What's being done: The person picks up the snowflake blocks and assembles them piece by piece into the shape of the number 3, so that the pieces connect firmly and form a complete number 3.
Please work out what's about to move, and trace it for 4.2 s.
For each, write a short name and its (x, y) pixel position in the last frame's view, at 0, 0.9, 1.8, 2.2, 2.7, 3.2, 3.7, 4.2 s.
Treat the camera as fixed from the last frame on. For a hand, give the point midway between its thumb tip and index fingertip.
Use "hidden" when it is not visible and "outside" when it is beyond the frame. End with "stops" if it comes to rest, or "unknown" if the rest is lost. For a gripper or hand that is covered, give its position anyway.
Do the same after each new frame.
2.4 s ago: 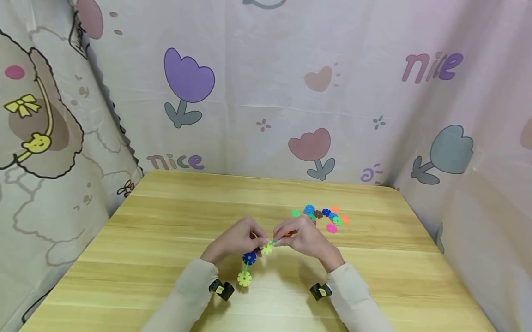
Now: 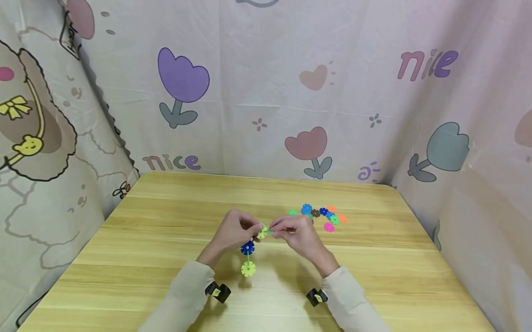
multicolored snowflake block chain: (249, 247) (258, 249) (252, 258) (250, 261) (254, 262) stops
dark green snowflake block: (310, 217) (310, 217) (310, 217) (310, 217) (310, 217) (304, 216) (305, 214) (298, 218)
right hand: (265, 235) (275, 227) (301, 221) (303, 229) (303, 221) (299, 221) (299, 218) (289, 222)

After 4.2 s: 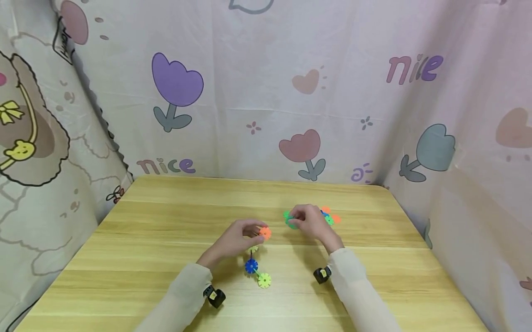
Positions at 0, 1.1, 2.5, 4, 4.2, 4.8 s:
multicolored snowflake block chain: (252, 264) (253, 247) (251, 249) (250, 257) stops
dark green snowflake block: (292, 219) (273, 227) (271, 229) (266, 237) (266, 234) (266, 232)
right hand: (284, 223) (267, 233) (265, 232) (286, 229) stops

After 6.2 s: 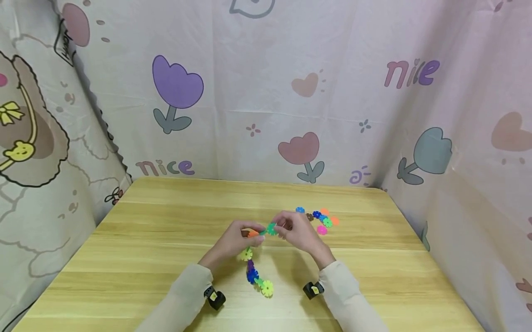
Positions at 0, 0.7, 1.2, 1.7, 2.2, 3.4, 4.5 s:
dark green snowflake block: (272, 229) (272, 229) (270, 233) (268, 232) (263, 221) stops
right hand: (267, 230) (267, 230) (266, 234) (265, 232) (254, 283) (248, 278) (251, 274)

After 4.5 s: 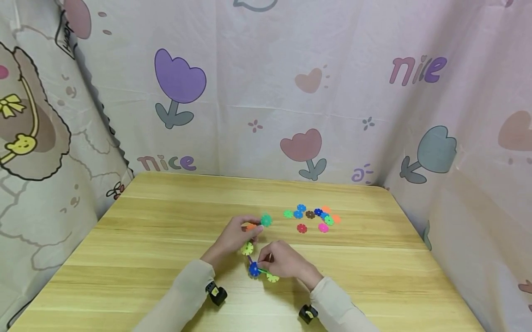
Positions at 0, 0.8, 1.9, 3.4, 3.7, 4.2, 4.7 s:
orange and green snowflake block pair: (250, 227) (252, 229) (253, 231) (253, 240) stops
red snowflake block: (302, 228) (302, 228) (302, 228) (302, 226) (299, 235) (277, 225) (276, 226)
right hand: (252, 271) (252, 268) (244, 262) (294, 229) (291, 232) (273, 230) (272, 232)

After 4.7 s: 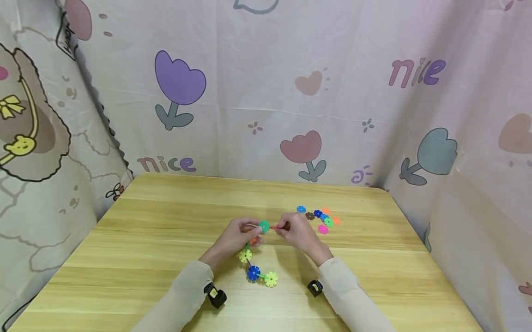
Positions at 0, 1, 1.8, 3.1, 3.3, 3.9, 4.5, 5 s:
pink snowflake block: (323, 229) (323, 229) (323, 229) (320, 229) (315, 228) (292, 226) (280, 227) (278, 228)
right hand: (271, 233) (270, 232) (267, 229) (313, 232) (307, 230) (286, 225) (273, 226) (273, 229)

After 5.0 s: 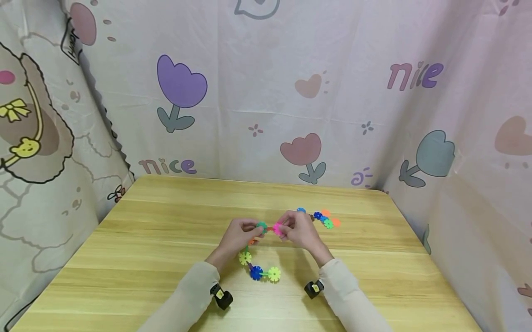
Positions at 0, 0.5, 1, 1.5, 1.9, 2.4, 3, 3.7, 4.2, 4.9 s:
multicolored snowflake block chain: (245, 258) (245, 259) (251, 255) (243, 249) (242, 246) (240, 247) (254, 235) stops
orange and green snowflake block pair: (252, 243) (252, 243) (256, 241) (249, 228) (248, 227) (252, 230) (255, 235) stops
dark green snowflake block: (262, 228) (262, 228) (266, 226) (266, 225) (264, 225) (268, 234) (270, 245) (269, 249) stops
red snowflake block: (270, 229) (270, 228) (274, 227) (274, 229) (272, 230) (273, 242) (272, 254) (269, 258) stops
pink snowflake block: (278, 229) (277, 229) (282, 227) (281, 233) (279, 234) (278, 248) (274, 263) (270, 267) stops
light green snowflake block: (288, 217) (288, 217) (288, 217) (288, 217) (288, 217) (288, 217) (287, 220) (282, 233) (276, 240) (274, 242)
left hand: (259, 230) (258, 230) (258, 231) (256, 228) (255, 227) (259, 235) (262, 244) (261, 250) stops
right hand: (273, 230) (272, 229) (277, 227) (280, 232) (295, 221) (293, 220) (278, 224) (277, 233) (272, 242) (271, 246)

